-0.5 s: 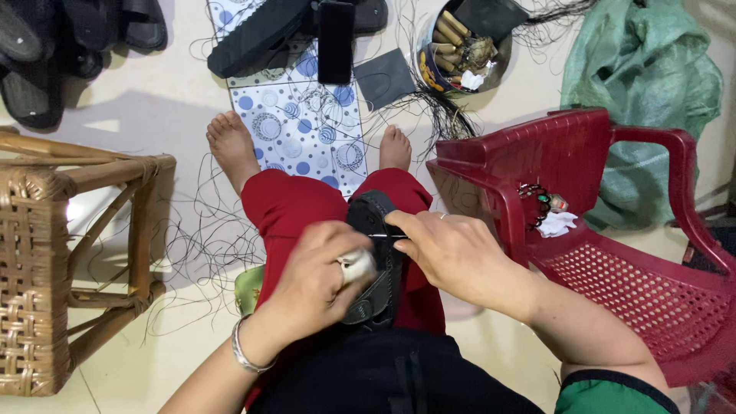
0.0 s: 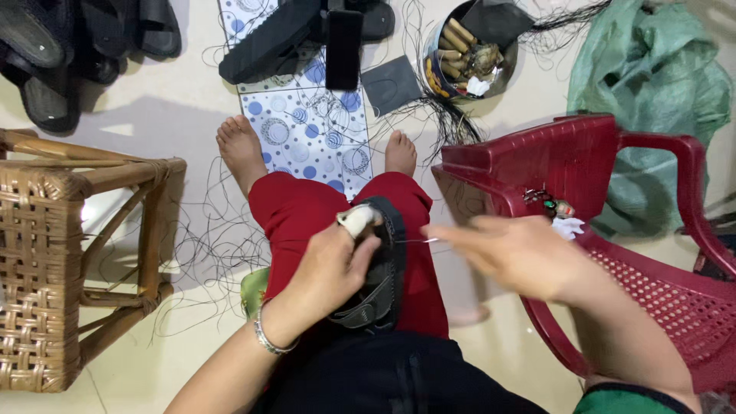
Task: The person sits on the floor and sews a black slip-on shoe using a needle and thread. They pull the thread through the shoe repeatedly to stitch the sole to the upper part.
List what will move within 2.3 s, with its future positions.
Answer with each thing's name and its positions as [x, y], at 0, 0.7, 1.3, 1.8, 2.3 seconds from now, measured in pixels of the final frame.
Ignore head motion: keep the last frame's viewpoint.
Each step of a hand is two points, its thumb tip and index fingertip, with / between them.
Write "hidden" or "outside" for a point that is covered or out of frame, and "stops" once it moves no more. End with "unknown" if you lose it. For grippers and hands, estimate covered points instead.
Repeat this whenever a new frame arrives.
sewing needle with black thread: [421, 240] [384, 257] hidden hidden [399, 232]
left hand: [379, 240]/[379, 232] [376, 255]/[380, 222] [299, 208]/[326, 189] [293, 183]/[301, 175] [178, 196]/[153, 210]
right hand: [460, 244]/[441, 217] [393, 250]/[388, 244] [403, 240]/[409, 216] [440, 195]/[430, 229] [437, 244]/[415, 227]

